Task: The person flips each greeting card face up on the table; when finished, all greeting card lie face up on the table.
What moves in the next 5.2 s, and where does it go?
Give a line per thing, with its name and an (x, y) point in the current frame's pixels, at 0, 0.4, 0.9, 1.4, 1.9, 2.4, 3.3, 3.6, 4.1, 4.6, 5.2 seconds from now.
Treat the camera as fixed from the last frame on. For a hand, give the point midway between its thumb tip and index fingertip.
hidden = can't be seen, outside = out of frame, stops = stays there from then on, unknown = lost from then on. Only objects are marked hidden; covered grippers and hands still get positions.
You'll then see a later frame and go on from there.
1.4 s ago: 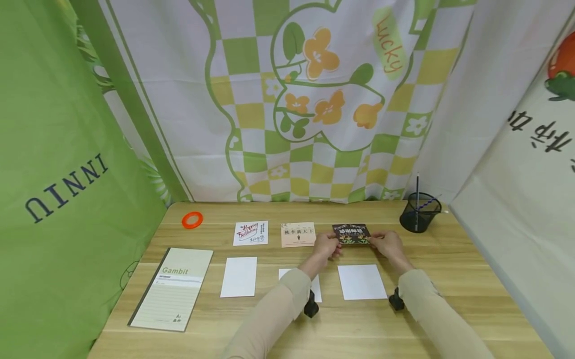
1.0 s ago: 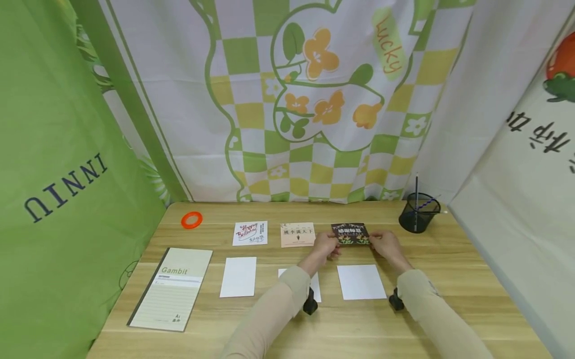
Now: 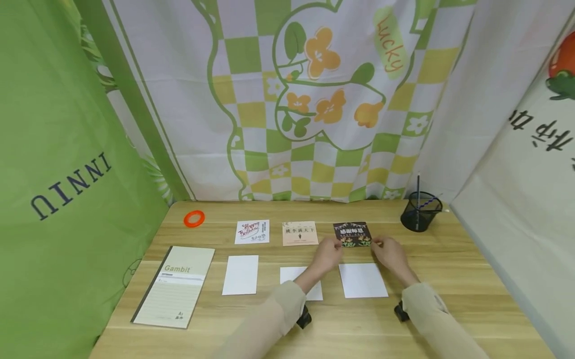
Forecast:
left hand: (344, 246) (349, 262) (350, 279) (352, 285) stops
right hand: (375, 241) (375, 244) (376, 251) (378, 259) (374, 264) (376, 263) (378, 260) (379, 258) (383, 257) stops

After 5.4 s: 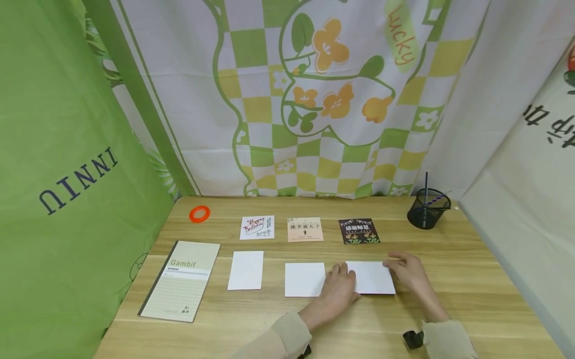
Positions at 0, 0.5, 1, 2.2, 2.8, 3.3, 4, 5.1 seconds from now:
white card with red calligraphy: (370, 277) (369, 273) (368, 270) (369, 263) (371, 259) (370, 261) (371, 260) (369, 265)
left hand: (359, 284) (357, 283) (354, 282) (352, 264) (352, 265) stops

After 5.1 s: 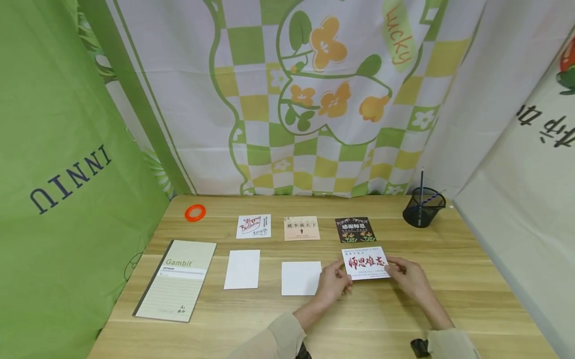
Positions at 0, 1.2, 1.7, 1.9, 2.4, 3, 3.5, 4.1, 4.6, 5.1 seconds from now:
left hand: (350, 268) (352, 269) (352, 268) (352, 269) (352, 271) (340, 266) (312, 255) (300, 269) (298, 281) (298, 283)
right hand: (389, 261) (389, 264) (391, 266) (391, 266) (393, 268) (374, 261) (353, 260) (331, 263) (323, 268) (320, 271)

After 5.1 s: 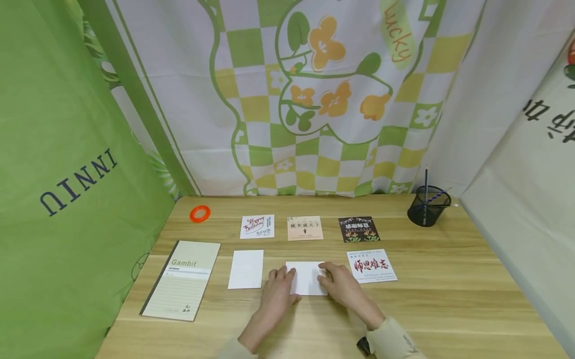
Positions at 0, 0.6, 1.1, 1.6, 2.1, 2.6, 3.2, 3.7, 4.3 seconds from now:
left hand: (301, 283) (301, 282) (299, 281) (299, 281) (290, 277) (290, 274) stops

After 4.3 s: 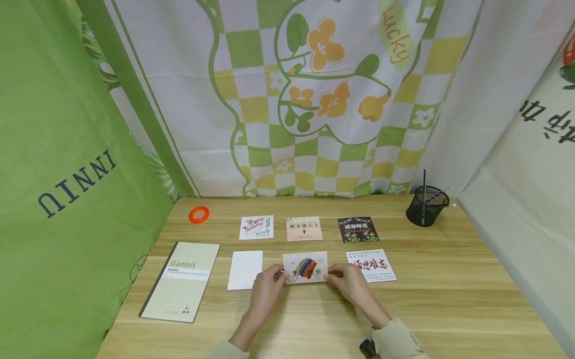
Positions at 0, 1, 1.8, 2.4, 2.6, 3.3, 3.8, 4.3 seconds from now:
left hand: (291, 271) (293, 271) (294, 270) (295, 268) (295, 269) (276, 264) (249, 265) (245, 272)
right hand: (329, 274) (330, 272) (331, 268) (331, 269) (331, 267) (319, 266) (293, 267) (268, 270)

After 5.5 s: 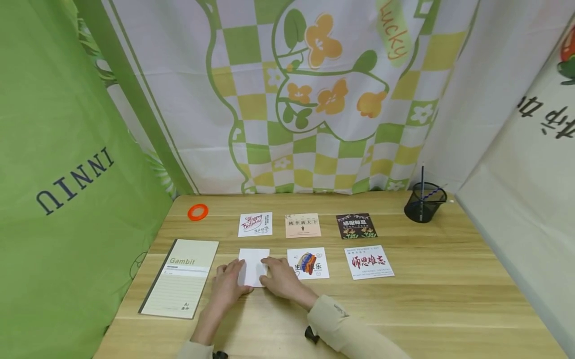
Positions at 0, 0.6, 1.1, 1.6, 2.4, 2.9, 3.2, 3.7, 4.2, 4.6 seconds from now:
left hand: (253, 273) (253, 273) (253, 276) (254, 276) (254, 282) (253, 284) (250, 281) (242, 273) (240, 269) (241, 268)
right hand: (266, 268) (265, 276) (267, 275) (265, 259) (272, 257) (277, 259) (281, 260) (282, 263) (277, 263) (277, 263)

